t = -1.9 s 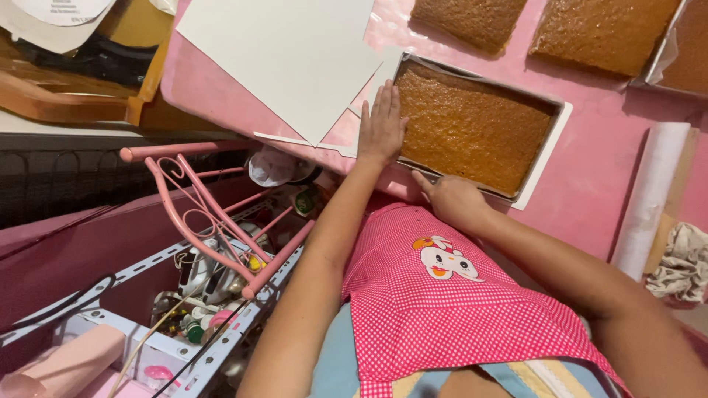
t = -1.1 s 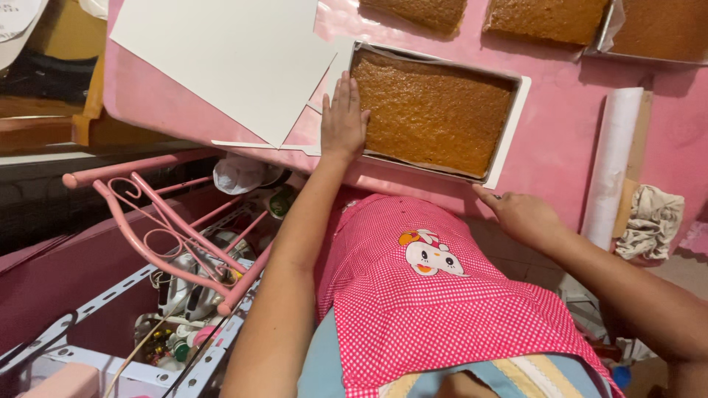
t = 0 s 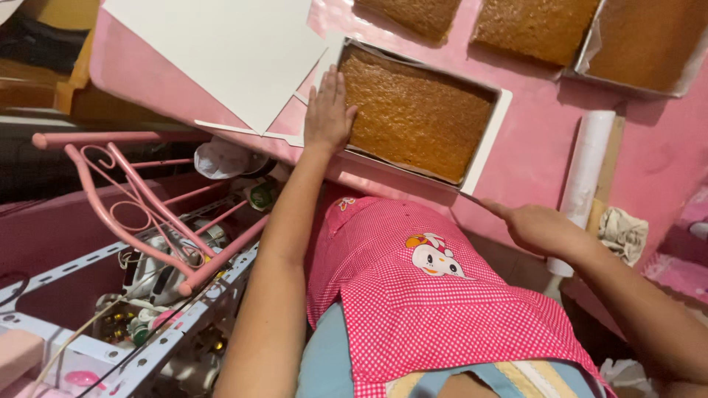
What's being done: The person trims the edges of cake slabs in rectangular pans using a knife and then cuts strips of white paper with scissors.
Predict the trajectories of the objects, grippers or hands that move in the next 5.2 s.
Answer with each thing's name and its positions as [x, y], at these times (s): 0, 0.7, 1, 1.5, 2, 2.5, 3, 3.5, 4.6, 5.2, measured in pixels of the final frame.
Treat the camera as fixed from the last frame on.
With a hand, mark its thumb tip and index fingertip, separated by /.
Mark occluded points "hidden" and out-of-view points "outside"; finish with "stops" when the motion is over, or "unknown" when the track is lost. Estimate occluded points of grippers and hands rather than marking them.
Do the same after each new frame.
pink-handled scissors: [478, 201] [393, 57] [321, 35] [285, 39] [293, 53] outside [381, 22] [490, 129] [532, 186] [547, 208]
left hand: [358, 105]/[340, 71] [381, 152]/[377, 102] [362, 149]/[368, 134] [375, 164]/[381, 125] [371, 167]/[370, 99] [366, 162]/[364, 92] [370, 161]/[368, 95] [375, 139]/[365, 92] [365, 111]/[341, 75] [354, 110]/[338, 80]
right hand: [526, 224]/[480, 198] [409, 76]/[403, 70] [352, 64]/[351, 66] [309, 97]/[320, 103] [321, 58]/[333, 66] outside [392, 49]/[394, 47] [483, 139]/[489, 129] [501, 172]/[512, 167] [487, 138]/[476, 140]

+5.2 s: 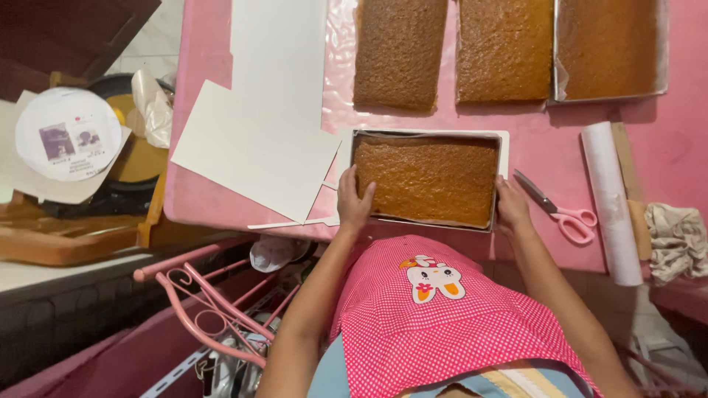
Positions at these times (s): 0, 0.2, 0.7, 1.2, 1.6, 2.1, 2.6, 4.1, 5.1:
metal pan with brown cake: [426, 180] [425, 183] [472, 203] [488, 210] [492, 206] [498, 205] [499, 179] [466, 183] [457, 185]
white cardboard sheet: [345, 155] [345, 155] [345, 155] [405, 172] [401, 173] [400, 184] [327, 162] [326, 178] [321, 174]
left hand: [376, 184]/[357, 165] [373, 181]/[361, 163] [422, 178]/[421, 161] [382, 165]/[372, 144] [373, 174]/[339, 152] [339, 174]/[339, 169] [266, 218]/[261, 221] [279, 225]/[258, 226] [407, 206]/[393, 193]
right hand: [498, 175]/[490, 178] [503, 175]/[494, 174] [546, 217]/[533, 222] [551, 235]/[542, 238] [553, 231]/[548, 227] [549, 242]/[552, 231] [549, 230]/[551, 200] [534, 197]/[525, 228] [515, 164]/[511, 164]

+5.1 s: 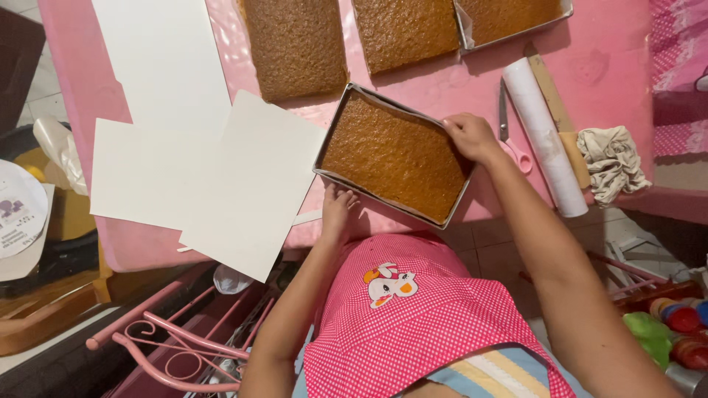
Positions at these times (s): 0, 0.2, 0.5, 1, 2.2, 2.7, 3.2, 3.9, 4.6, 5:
metal pan with brown cake: [396, 156] [394, 156] [420, 156] [468, 151] stops
white cardboard sheet: [254, 184] [254, 184] [254, 184] [254, 184] [231, 192] [189, 186] [182, 195] [162, 206] stops
white cardboard sheet with side flap: [164, 61] [164, 61] [164, 61] [164, 61] [164, 61] [164, 61] [164, 61] [164, 61] [158, 63] [188, 33]
left hand: [352, 191]/[337, 180] [366, 185]/[345, 176] [386, 168]/[371, 156] [389, 164]/[388, 149] [195, 206]/[167, 198] [157, 236]/[156, 237] [187, 240]/[172, 247] [221, 160]/[199, 143] [204, 166]/[183, 154] [167, 173]/[168, 165]
right hand: [445, 121]/[442, 121] [444, 130]/[445, 128] [477, 164]/[476, 157] [516, 147]/[516, 144] [280, 187]/[282, 186] [263, 158]/[264, 155] [242, 165]/[235, 145] [214, 154]/[223, 131] [222, 134]/[226, 129] [269, 109]/[261, 97]

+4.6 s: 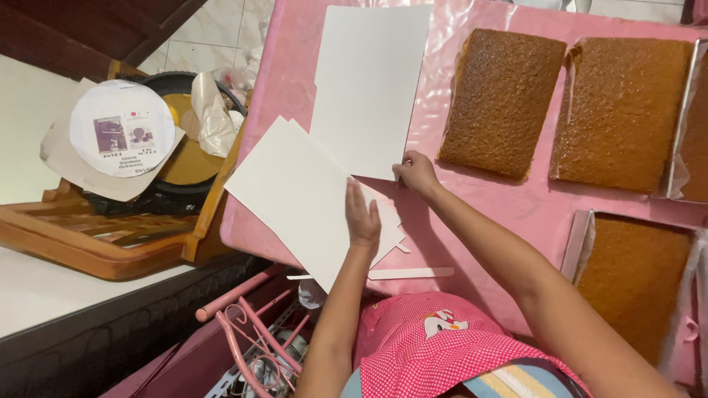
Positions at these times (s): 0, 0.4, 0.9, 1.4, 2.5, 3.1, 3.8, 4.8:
pink-handled scissors: [688, 329] [688, 329] [688, 329] [688, 329] [678, 318] outside [484, 251] [538, 220]
white cardboard sheet with side flap: [368, 91] [425, 87] [469, 173] [462, 202] [446, 223] [435, 217] [393, 222] [431, 257]
left hand: [371, 199]/[355, 178] [341, 193]/[337, 182] [408, 209]/[404, 200] [430, 244]/[424, 234] [436, 266]/[429, 262] [424, 268]/[420, 276] [393, 257]/[384, 251] [414, 285]/[416, 276]
right hand: [391, 173]/[394, 168] [461, 178]/[459, 165] [531, 246]/[526, 234] [568, 246]/[568, 235] [682, 330]/[693, 317] outside [491, 295]/[494, 258] [531, 235]/[548, 211]

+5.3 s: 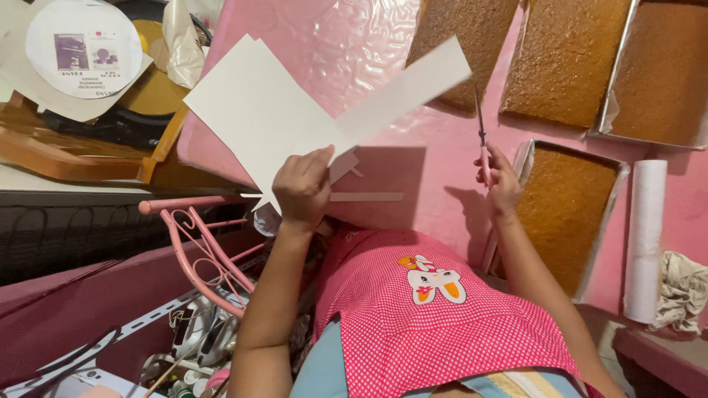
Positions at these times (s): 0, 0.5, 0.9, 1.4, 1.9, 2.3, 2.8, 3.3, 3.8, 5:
pink-handled scissors: [482, 138] [507, 140] [503, 157] [497, 172] [456, 193] [449, 208] [457, 224] [469, 240] [458, 239] [452, 231]
white cardboard sheet with side flap: [387, 105] [346, 98] [379, 132] [390, 115] [412, 112] [417, 115] stops
left hand: [325, 159]/[332, 149] [318, 143]/[320, 141] [334, 164]/[332, 157] [348, 155]/[347, 150] [372, 149]/[368, 140] [376, 179]/[365, 172] [388, 185]/[383, 183] [397, 172]/[389, 171] [395, 170]/[392, 170] [397, 173]/[396, 171]
right hand: [492, 172]/[489, 142] [503, 184]/[511, 143] [491, 195]/[509, 163] [484, 210]/[501, 178] [457, 226]/[464, 195] [453, 239]/[455, 215] [464, 251]/[462, 234] [478, 268]/[473, 249] [468, 263]/[462, 245] [463, 260]/[457, 239]

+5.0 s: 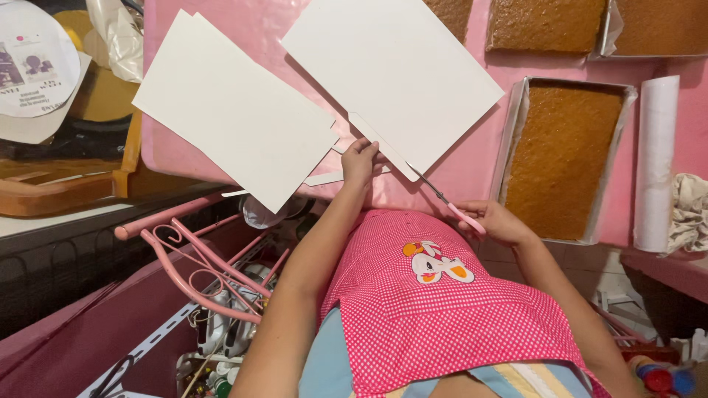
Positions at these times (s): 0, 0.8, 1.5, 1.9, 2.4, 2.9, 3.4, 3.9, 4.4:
pink-handled scissors: [442, 198] [434, 187] [432, 184] [430, 184] [433, 185] stops
white cardboard sheet with side flap: [392, 70] [391, 70] [393, 70] [391, 70] [391, 72] [391, 80] [391, 83] stops
left hand: [376, 144]/[374, 140] [377, 146]/[377, 141] [378, 147]/[379, 143] [377, 147]/[376, 143] [347, 119]/[353, 121] [349, 132]/[355, 133] [349, 131]/[356, 133] [350, 133]/[357, 136] [353, 135]/[360, 139]
right hand: [458, 226]/[449, 204] [450, 213]/[442, 194] [444, 207]/[435, 190] [442, 209]/[432, 191] [450, 211]/[440, 186] [440, 202]/[434, 186] [436, 208]/[444, 200] [434, 206]/[441, 197] [426, 202]/[430, 193]

